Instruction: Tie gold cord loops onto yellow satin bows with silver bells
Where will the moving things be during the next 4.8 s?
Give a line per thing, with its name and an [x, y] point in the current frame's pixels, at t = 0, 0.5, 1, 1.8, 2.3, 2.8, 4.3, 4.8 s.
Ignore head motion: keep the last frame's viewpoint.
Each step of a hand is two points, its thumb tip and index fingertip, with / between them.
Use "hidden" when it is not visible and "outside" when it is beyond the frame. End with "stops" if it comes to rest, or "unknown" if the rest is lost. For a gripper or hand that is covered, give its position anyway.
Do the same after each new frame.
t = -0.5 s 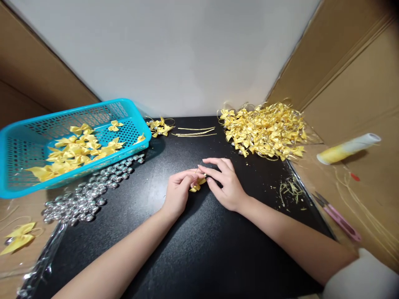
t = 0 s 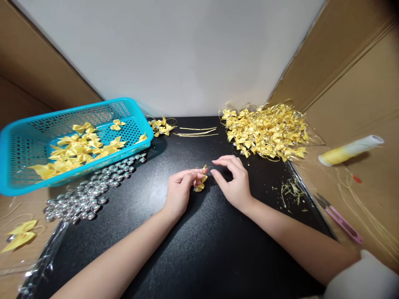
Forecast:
left hand: [197, 173]/[204, 179] [200, 174]/[207, 182] [199, 173]/[207, 184] [196, 171]/[203, 183] [194, 169]/[200, 179] [197, 172]/[201, 183] [194, 171]/[197, 179] [197, 179]/[196, 191]
right hand: [214, 169]/[212, 166] [210, 174]/[200, 173] [208, 173]/[205, 176] [207, 181]/[201, 184] [209, 181]/[199, 176] [207, 180]/[200, 176] [206, 186]/[199, 172] [208, 184]/[199, 171]

